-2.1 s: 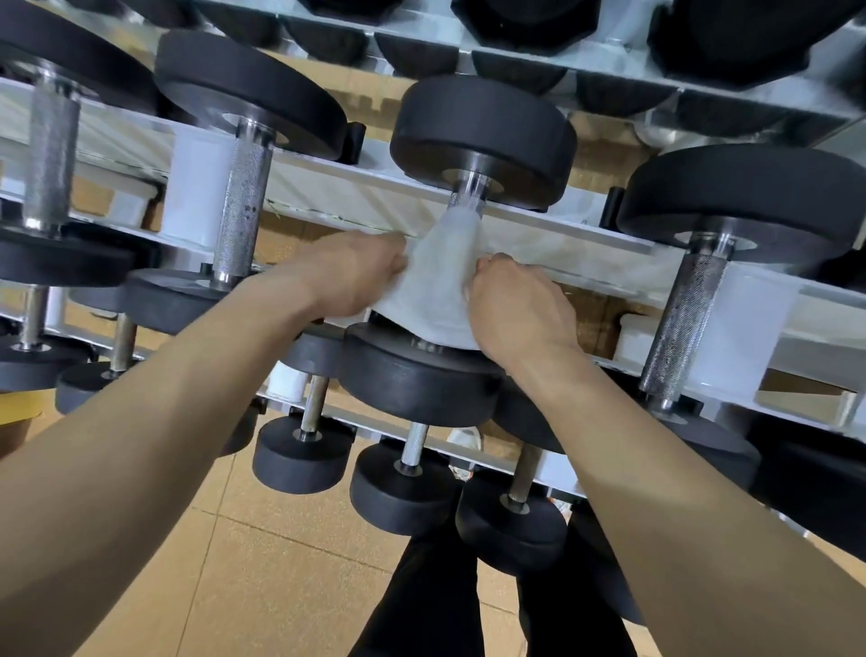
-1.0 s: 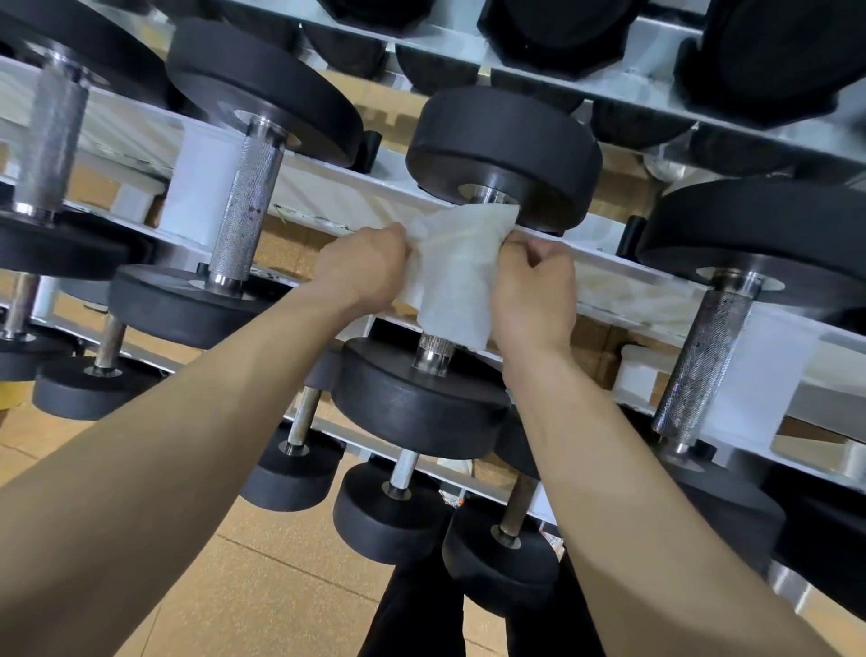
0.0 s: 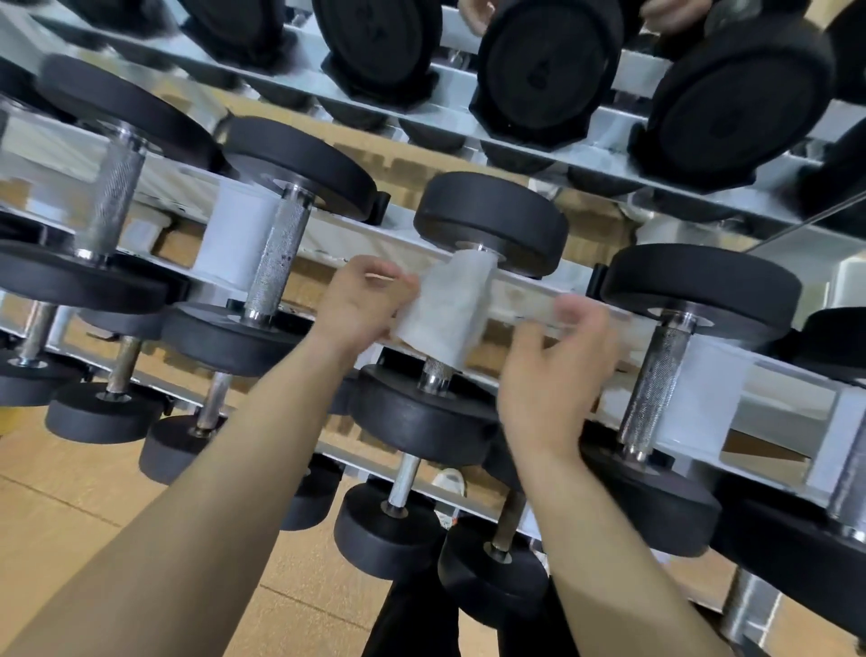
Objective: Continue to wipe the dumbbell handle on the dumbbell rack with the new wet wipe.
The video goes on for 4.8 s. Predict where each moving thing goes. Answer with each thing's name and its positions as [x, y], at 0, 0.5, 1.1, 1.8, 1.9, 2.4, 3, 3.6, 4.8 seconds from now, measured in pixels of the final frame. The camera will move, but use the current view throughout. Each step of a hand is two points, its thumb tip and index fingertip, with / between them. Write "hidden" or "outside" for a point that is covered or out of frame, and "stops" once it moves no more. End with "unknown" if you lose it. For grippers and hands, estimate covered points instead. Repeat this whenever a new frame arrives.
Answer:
white wet wipe: [447, 309] [451, 313] [452, 306] [462, 286] [466, 294] [455, 296] [462, 303] [486, 322] [444, 333]
left hand: [416, 272]/[403, 276] [396, 302]/[401, 295] [399, 300]/[411, 300] [408, 300]/[418, 302] [436, 290]/[439, 310] [435, 282]/[433, 294] [397, 265]/[390, 266] [521, 295]/[499, 291] [444, 298]/[453, 311]
right hand: [536, 323]/[554, 301] [438, 247]/[439, 261] [434, 247]/[440, 256] [411, 315]/[414, 317] [407, 330]/[415, 330] [483, 312]/[469, 290] [492, 332]/[514, 304] [511, 344]/[510, 333] [484, 304]/[464, 317]

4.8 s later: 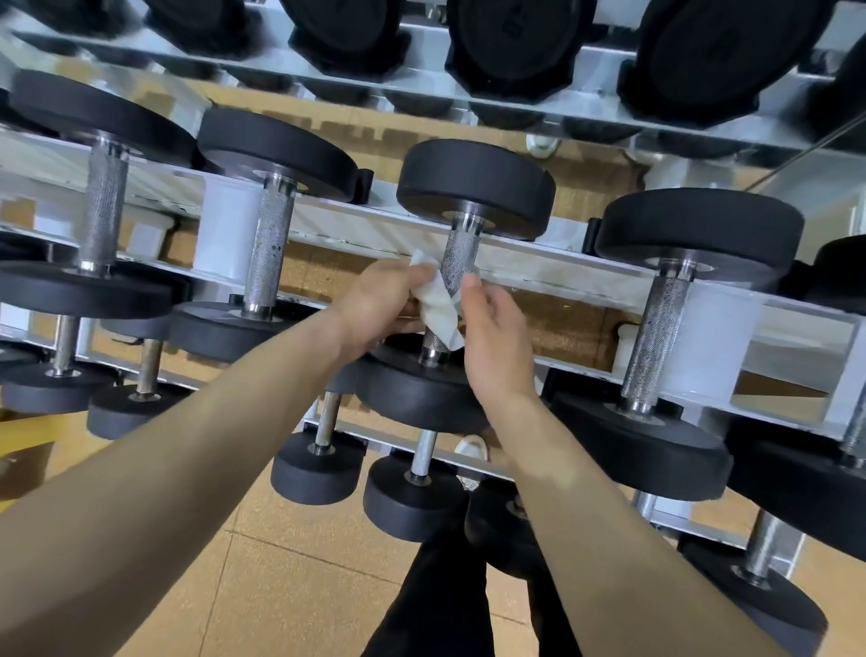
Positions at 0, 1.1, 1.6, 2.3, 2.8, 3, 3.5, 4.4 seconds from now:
white wet wipe: [438, 306] [459, 325] [456, 258] [462, 325] [491, 338] [569, 354] [777, 487] outside
left hand: [435, 271]/[445, 283] [421, 297]/[419, 308] [425, 230]/[425, 241] [451, 313]/[449, 322] [445, 302]/[439, 279] [532, 386]/[580, 317] [757, 500]/[728, 480] outside
right hand: [473, 273]/[457, 289] [478, 342]/[469, 328] [494, 242]/[493, 234] [476, 339]/[472, 326] [500, 344]/[508, 328] [600, 372]/[572, 332] outside/[792, 431] outside

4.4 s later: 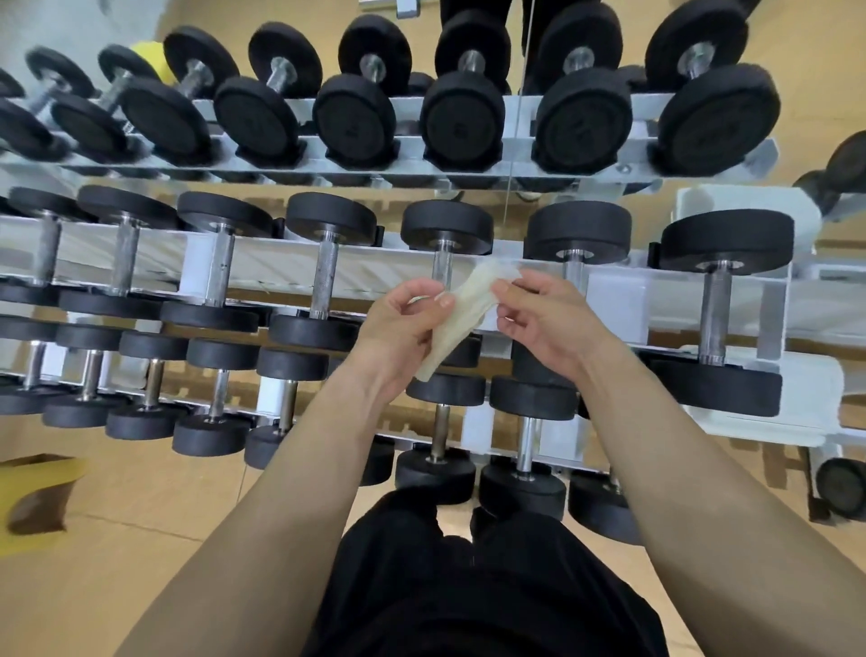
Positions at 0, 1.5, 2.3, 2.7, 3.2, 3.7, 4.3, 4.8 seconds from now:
white wet wipe: [460, 316] [441, 275] [427, 280] [435, 286] [438, 281] [441, 280] [444, 274] [459, 287]
left hand: [451, 301]/[444, 295] [411, 255]/[399, 239] [400, 282]/[405, 282] [398, 280]/[406, 283] [396, 279]/[405, 282] [398, 277]/[405, 284] [435, 291]/[430, 287] [444, 292]/[442, 290]
right hand: [489, 288]/[486, 284] [459, 287]/[469, 263] [425, 248]/[432, 261] [419, 260]/[423, 268] [417, 247]/[426, 255] [415, 297]/[425, 303] [418, 283]/[427, 295] [471, 277]/[466, 283]

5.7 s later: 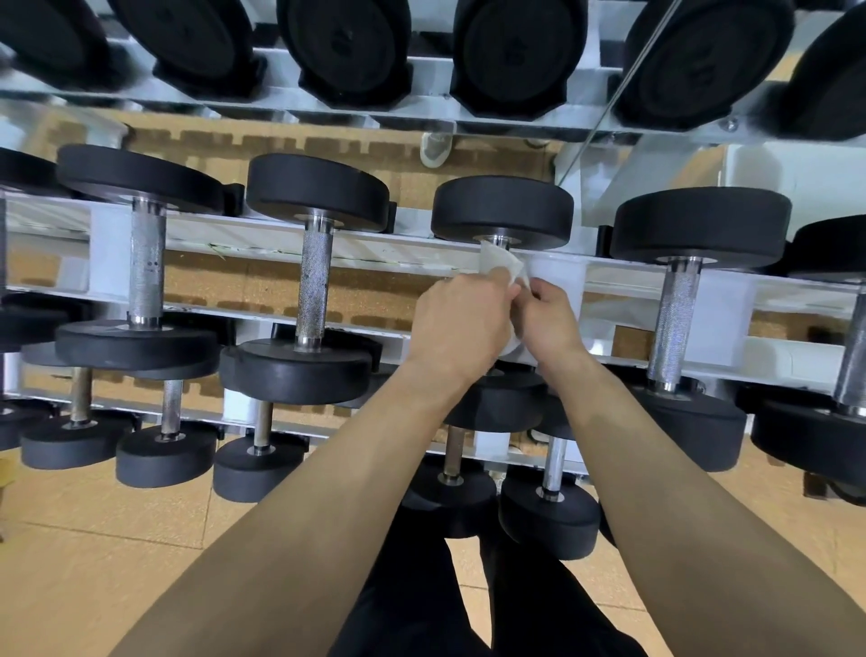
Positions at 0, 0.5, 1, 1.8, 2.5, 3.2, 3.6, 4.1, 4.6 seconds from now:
white wet wipe: [503, 271] [514, 298] [515, 269] [500, 299] [471, 308] [484, 306] [496, 296] [488, 315] [619, 394]
left hand: [512, 277]/[496, 281] [466, 276]/[458, 306] [528, 300]/[527, 298] [470, 276]/[463, 303] [419, 293]/[416, 288] [421, 270]/[421, 264] [451, 273]/[438, 272] [443, 277]/[438, 305] [617, 326]/[592, 365]
right hand: [515, 286]/[502, 306] [527, 256]/[541, 297] [561, 276]/[531, 289] [544, 262]/[534, 281] [545, 283]/[534, 281] [539, 268]/[538, 271] [566, 251]/[561, 269] [564, 304]/[553, 323] [746, 301]/[663, 333]

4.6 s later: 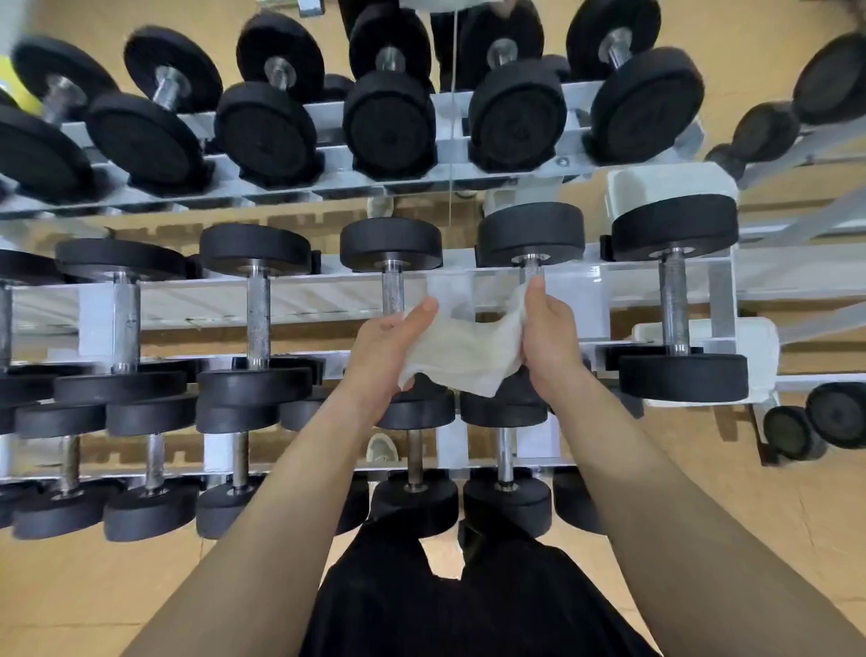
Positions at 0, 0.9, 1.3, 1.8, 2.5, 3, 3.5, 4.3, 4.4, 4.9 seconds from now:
white wet wipe: [467, 350] [529, 296] [509, 293] [528, 304] [534, 293] [523, 296] [530, 304] [532, 302] [534, 303] [541, 312]
left hand: [433, 296]/[439, 330] [495, 281]/[474, 283] [501, 316]/[497, 309] [500, 310]/[506, 314] [501, 308]/[508, 314] [501, 306]/[505, 312] [502, 306]/[506, 313] stops
right hand: [536, 273]/[504, 308] [568, 288]/[577, 284] [513, 268]/[520, 274] [508, 283]/[507, 295] [509, 287]/[523, 294] [499, 279]/[509, 279] [509, 329]/[513, 337] [508, 323]/[519, 329] [510, 305]/[523, 312] [507, 308]/[517, 318]

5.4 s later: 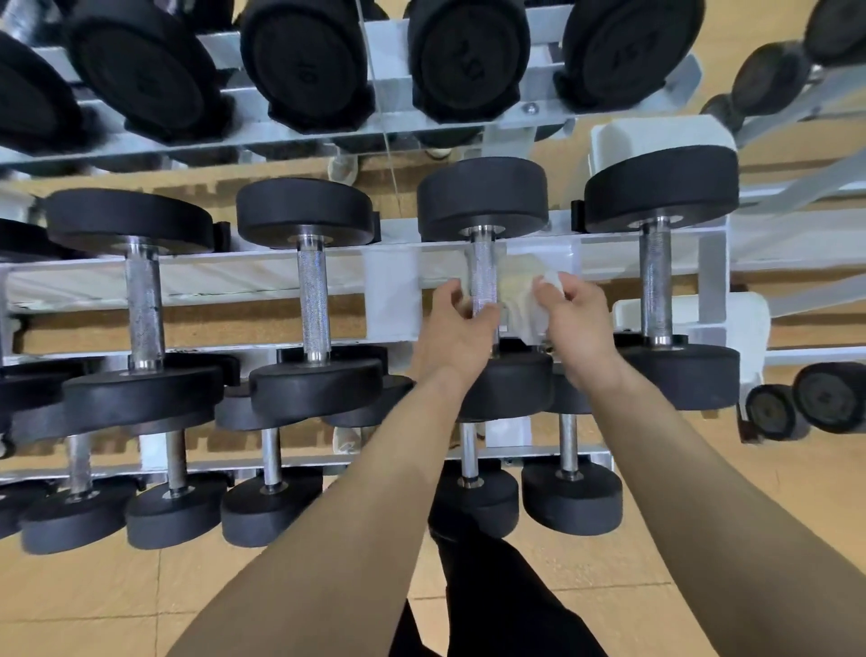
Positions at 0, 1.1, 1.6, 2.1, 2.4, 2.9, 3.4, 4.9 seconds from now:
white wet wipe: [522, 298] [492, 301] [494, 294] [503, 282] [490, 274] [494, 299] [502, 311] [494, 278]
left hand: [494, 299]/[465, 281] [456, 263]/[434, 255] [528, 305]/[488, 303] [520, 251]/[527, 270] [521, 293]/[502, 302] [477, 265]/[482, 287] [528, 279]/[510, 285] [518, 236]/[511, 251]
right hand: [534, 281]/[535, 306] [538, 298]/[548, 303] [553, 314]/[561, 304] [556, 315]/[555, 307] [560, 317]/[554, 310] [555, 317]/[548, 311] [553, 318]/[543, 310] [552, 319]/[536, 323]

